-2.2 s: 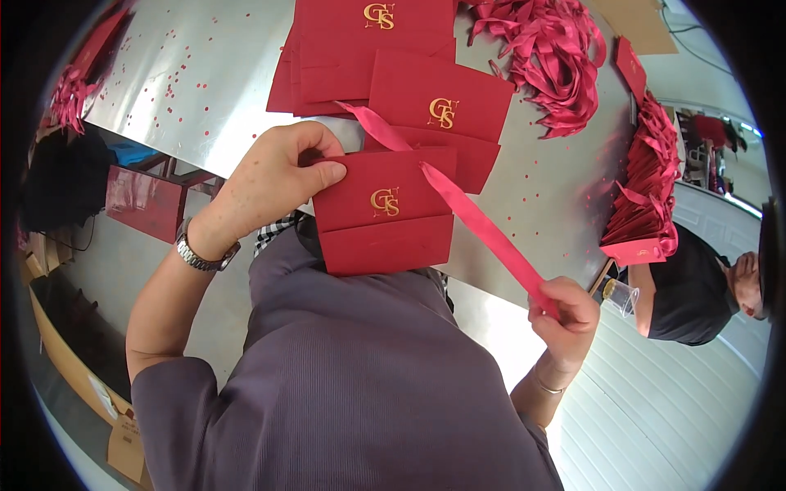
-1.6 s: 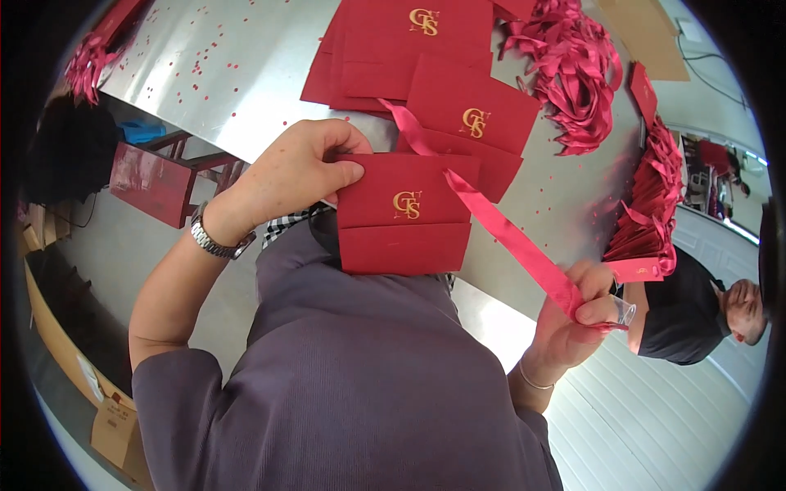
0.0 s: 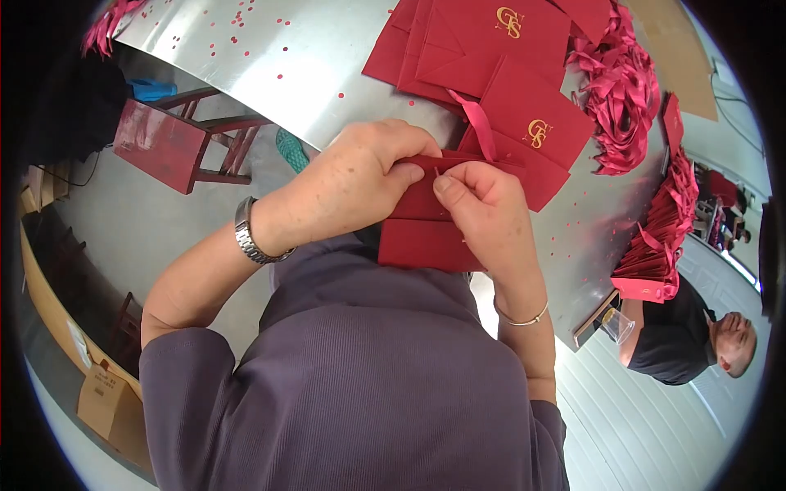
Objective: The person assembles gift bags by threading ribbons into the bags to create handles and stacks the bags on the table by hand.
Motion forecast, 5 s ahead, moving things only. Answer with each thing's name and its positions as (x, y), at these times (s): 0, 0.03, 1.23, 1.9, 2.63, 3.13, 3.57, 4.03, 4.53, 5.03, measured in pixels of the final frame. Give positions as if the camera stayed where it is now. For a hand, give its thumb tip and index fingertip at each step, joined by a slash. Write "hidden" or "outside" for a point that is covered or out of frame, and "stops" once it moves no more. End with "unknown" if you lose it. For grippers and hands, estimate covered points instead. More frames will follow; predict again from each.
red gift bag with gold logo: (432, 215) (432, 215) (428, 212) (455, 202) (458, 200) (467, 205) (458, 199) (455, 201) (454, 193) (460, 185)
pink satin ribbon: (484, 137) (484, 137) (478, 129) (486, 130) (492, 144) (503, 170) (461, 221) (468, 215) (461, 177) (454, 164)
left hand: (415, 173)/(428, 156) (415, 172)/(428, 156) (400, 175)/(432, 161) (403, 181)/(441, 160) (411, 152)/(430, 155) (418, 153)/(425, 151) (406, 143)/(411, 144) (398, 146)/(403, 149) (394, 84)/(398, 82) (408, 42)/(446, 20)
right hand: (437, 181)/(439, 191) (438, 180)/(439, 190) (440, 168)/(453, 189) (433, 174)/(443, 186) (429, 176)/(447, 185) (420, 189)/(444, 176) (456, 249)/(468, 228) (477, 235)/(482, 205) (465, 218)/(475, 178) (460, 212)/(470, 182)

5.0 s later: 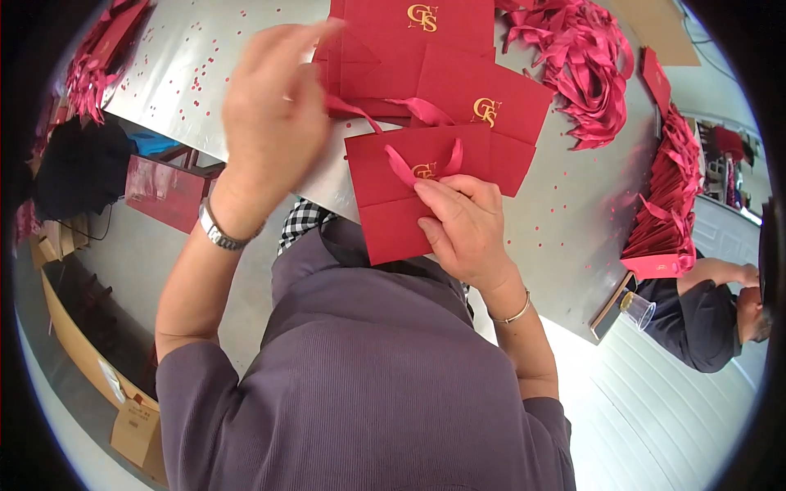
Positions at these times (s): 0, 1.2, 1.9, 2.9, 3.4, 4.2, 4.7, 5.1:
red gift bag with gold logo: (418, 191) (398, 199) (408, 202) (407, 210) (406, 220) (411, 222) (416, 227) (433, 254)
pink satin ribbon: (408, 172) (412, 195) (404, 174) (397, 186) (387, 177) (399, 168) (419, 147) (438, 184)
left hand: (324, 72)/(349, 41) (357, 113)/(363, 111) (377, 219)/(383, 190) (361, 143)/(374, 130) (319, 125)/(321, 106) (337, 167)/(345, 163) (369, 181)/(378, 151) (411, 232)/(434, 186)
right hand: (428, 218)/(422, 186) (411, 229)/(447, 155) (414, 218)/(441, 155) (411, 161)/(418, 153) (411, 164)/(402, 148) (428, 168)/(416, 152) (443, 166)/(445, 147) (431, 199)/(438, 205)

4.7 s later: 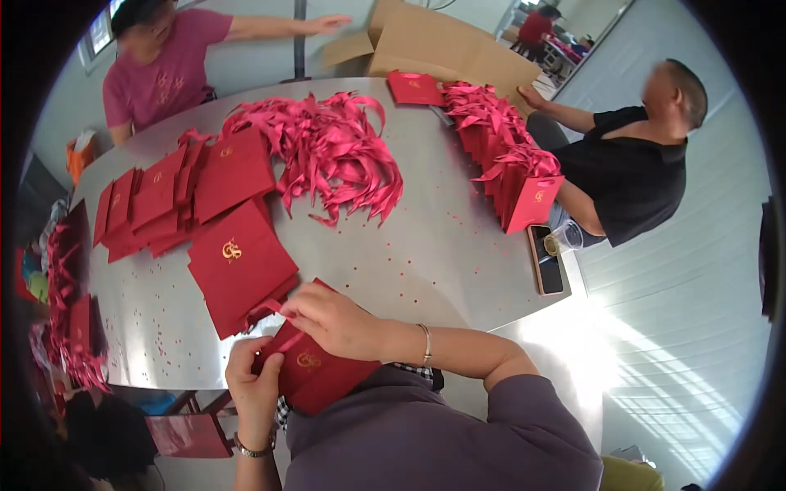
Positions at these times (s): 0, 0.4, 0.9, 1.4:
red gift bag with gold logo: (314, 362) (336, 369) (346, 365) (349, 370)
pink satin ribbon: (280, 322) (304, 332) (314, 332) (322, 331)
left hand: (276, 356)/(266, 338) (314, 367)/(300, 335) (330, 361)/(305, 318) (332, 364)/(314, 333)
right hand: (293, 323)/(287, 313) (304, 343)/(319, 341) (319, 338)/(328, 340) (318, 322)/(323, 325)

